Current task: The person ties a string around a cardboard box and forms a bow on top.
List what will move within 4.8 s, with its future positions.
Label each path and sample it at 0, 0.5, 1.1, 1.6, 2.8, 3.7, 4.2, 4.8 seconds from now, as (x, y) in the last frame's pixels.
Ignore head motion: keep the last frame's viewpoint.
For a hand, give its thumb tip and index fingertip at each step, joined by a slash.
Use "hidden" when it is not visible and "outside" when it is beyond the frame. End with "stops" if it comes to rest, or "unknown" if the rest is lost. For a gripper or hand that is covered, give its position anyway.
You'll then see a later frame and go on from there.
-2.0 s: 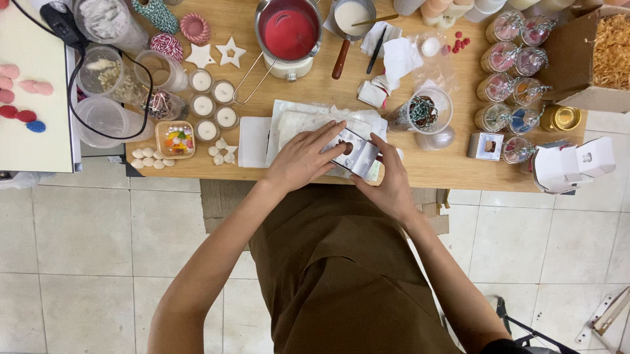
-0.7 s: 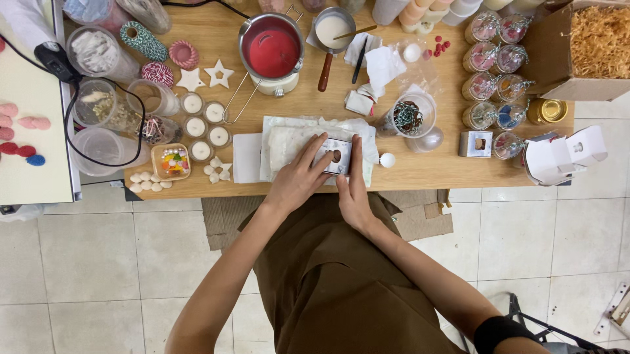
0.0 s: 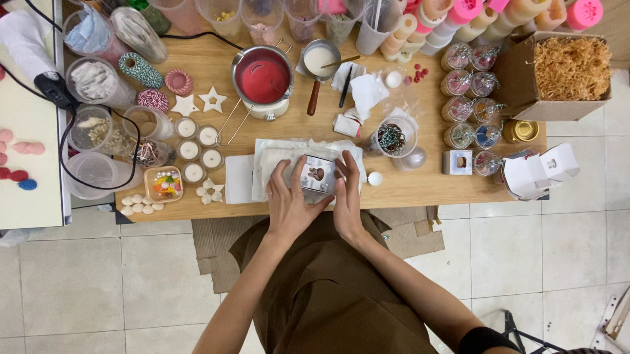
green and white twisted string: hidden hidden hidden hidden (440, 130) (330, 133) (367, 135) (356, 141)
left hand: (330, 198)/(300, 158) (323, 200)/(303, 163) (311, 193)/(308, 151) (322, 201)/(304, 159) (375, 131)/(381, 140) (165, 182)/(186, 179) (174, 212)/(175, 228) (256, 173)/(277, 174)
right hand: (340, 178)/(348, 154) (325, 184)/(337, 158) (375, 171)/(378, 158) (394, 144)/(405, 138) (616, 56)/(591, 74) (510, 21)/(488, 43) (554, 6)/(542, 19) (372, 132)/(366, 128)

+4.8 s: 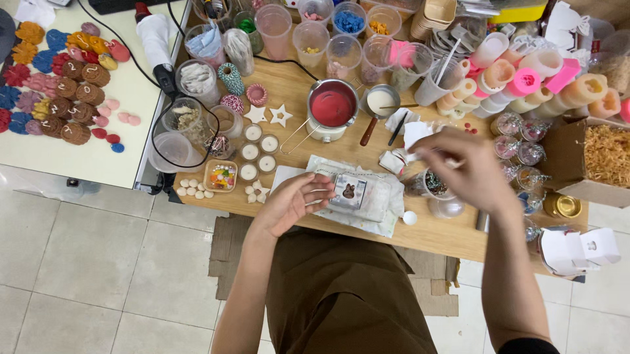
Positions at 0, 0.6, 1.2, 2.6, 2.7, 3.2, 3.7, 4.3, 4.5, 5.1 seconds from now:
green and white twisted string: (406, 162) (354, 173) (348, 170) (367, 190) hidden hidden hidden hidden hidden hidden
left hand: (308, 175)/(325, 180) (341, 179)/(358, 187) (267, 192)/(263, 209) (329, 179)/(325, 164) (333, 175)/(326, 157) (352, 183)/(349, 170) (350, 187)/(350, 172) (351, 189)/(348, 170) (352, 172)/(343, 154) (352, 188)/(352, 188)
right hand: (424, 155)/(418, 151) (369, 175)/(365, 168) (427, 151)/(441, 162) (370, 193)/(373, 189) (367, 196)/(377, 179) (355, 208)/(371, 165) (378, 195)/(376, 180) (353, 210)/(363, 169) (355, 212)/(359, 174) (363, 212)/(364, 163)

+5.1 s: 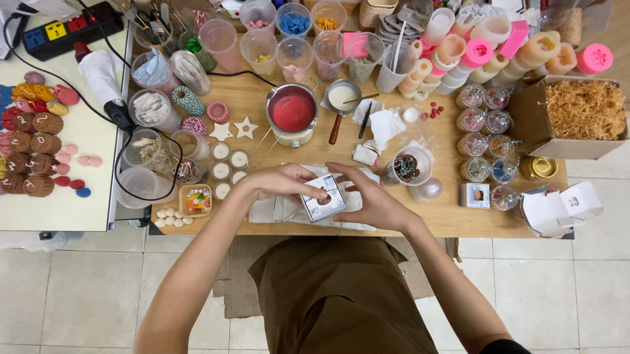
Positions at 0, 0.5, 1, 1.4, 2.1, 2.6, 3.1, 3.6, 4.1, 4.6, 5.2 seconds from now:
small printed cardboard box with bunny window: (322, 198) (309, 181) (288, 162) (296, 172) (301, 183) (299, 195) (306, 195) (318, 188) (324, 183) (324, 190) (327, 189)
green and white twisted string: hidden (310, 167) (299, 189) (306, 200) (303, 203) (319, 213) (307, 189) (319, 187) (328, 184) stops
left hand: (323, 196)/(326, 194) (303, 181)/(306, 172) (287, 164)/(282, 164) (294, 172)/(290, 168) (299, 182)/(298, 176) (298, 195)/(297, 190) (306, 193)/(302, 189) (290, 182)/(302, 187) (318, 209)/(318, 196) (317, 204)/(321, 196) (302, 180)/(308, 190)
right hand: (336, 218)/(329, 169) (329, 175)/(323, 166) (309, 203)/(308, 196) (317, 216)/(315, 207) (314, 205)/(306, 193) (328, 188)/(325, 193) (314, 198)/(326, 193) (328, 188)/(332, 185) (337, 179)/(335, 183) (335, 188)/(334, 188) (336, 189)/(341, 186)

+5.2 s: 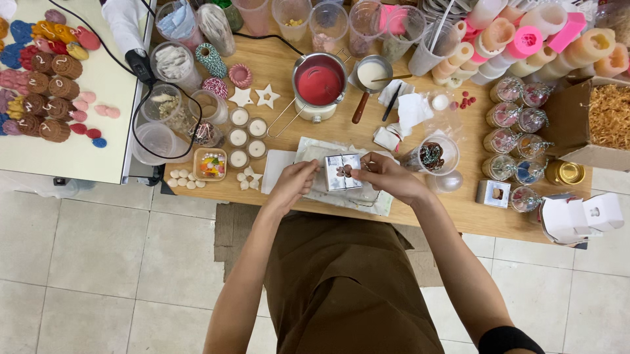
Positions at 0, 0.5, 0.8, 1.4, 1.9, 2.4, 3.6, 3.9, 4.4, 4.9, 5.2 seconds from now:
green and white twisted string: (344, 171) (339, 172) (339, 172) (338, 172) (337, 172) (354, 169) (339, 161) (352, 160) (354, 147) (349, 144) (344, 148)
left hand: (316, 161)/(321, 172) (325, 178)/(319, 169) (326, 176)/(318, 167) (308, 171)/(311, 174) (308, 171)/(309, 175) (308, 168)/(310, 174) (312, 154)/(318, 147) (338, 157)/(338, 143) (357, 159)/(356, 149) (352, 161)/(351, 153) (335, 150)/(335, 145)
right hand: (353, 174)/(357, 171) (350, 174)/(363, 169) (368, 164)/(371, 163) (349, 193)/(346, 156) (345, 193)/(347, 155) (376, 171)/(369, 141) (359, 155)/(361, 150) (370, 152)/(367, 149) (360, 169)/(358, 157) (354, 138)/(346, 138) (355, 148)/(354, 148)

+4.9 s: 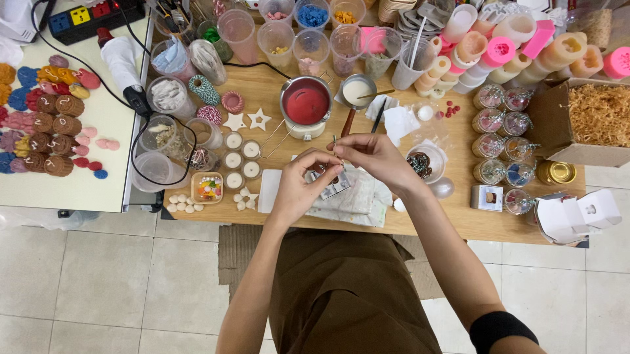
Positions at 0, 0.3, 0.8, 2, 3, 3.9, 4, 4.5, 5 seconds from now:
green and white twisted string: (336, 154) (331, 159) (332, 171) (329, 180) stops
left hand: (339, 170)/(338, 163) (323, 161)/(323, 156) (329, 179)/(327, 175) (322, 217)/(314, 213) (301, 187)/(304, 192) (319, 189)/(305, 169) (326, 189)/(315, 179) (321, 188)/(318, 186) (319, 197)/(316, 195)
right hand: (340, 148)/(333, 149) (341, 157)/(341, 157) (339, 164)/(327, 153) (352, 128)/(350, 132) (347, 186)/(351, 180) (346, 185)/(347, 179) (346, 183)/(349, 179) (340, 182)/(338, 174) (335, 180)/(340, 179)

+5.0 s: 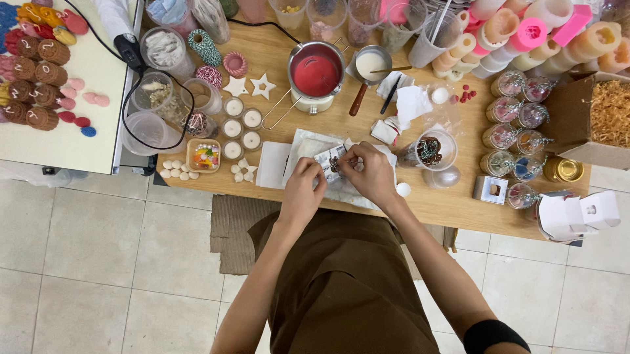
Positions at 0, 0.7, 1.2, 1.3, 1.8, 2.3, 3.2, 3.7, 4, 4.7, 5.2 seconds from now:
left hand: (323, 179)/(319, 177) (325, 180)/(326, 177) (334, 167)/(338, 168) (335, 167)/(339, 165) (337, 168)/(338, 160) (336, 165)/(338, 158) (337, 166)/(338, 164) (335, 167)/(332, 165) (337, 168)/(334, 168) (339, 173)/(331, 168) (339, 176)/(333, 173)
right hand: (342, 162)/(347, 161) (346, 161)/(350, 161) (350, 161)/(351, 157) (351, 161)/(350, 157) (348, 158)/(345, 154) (347, 157)/(348, 150) (351, 174)/(363, 173) (341, 168)/(339, 160) (346, 164)/(349, 160) (343, 178)/(337, 164) (348, 171)/(341, 165)

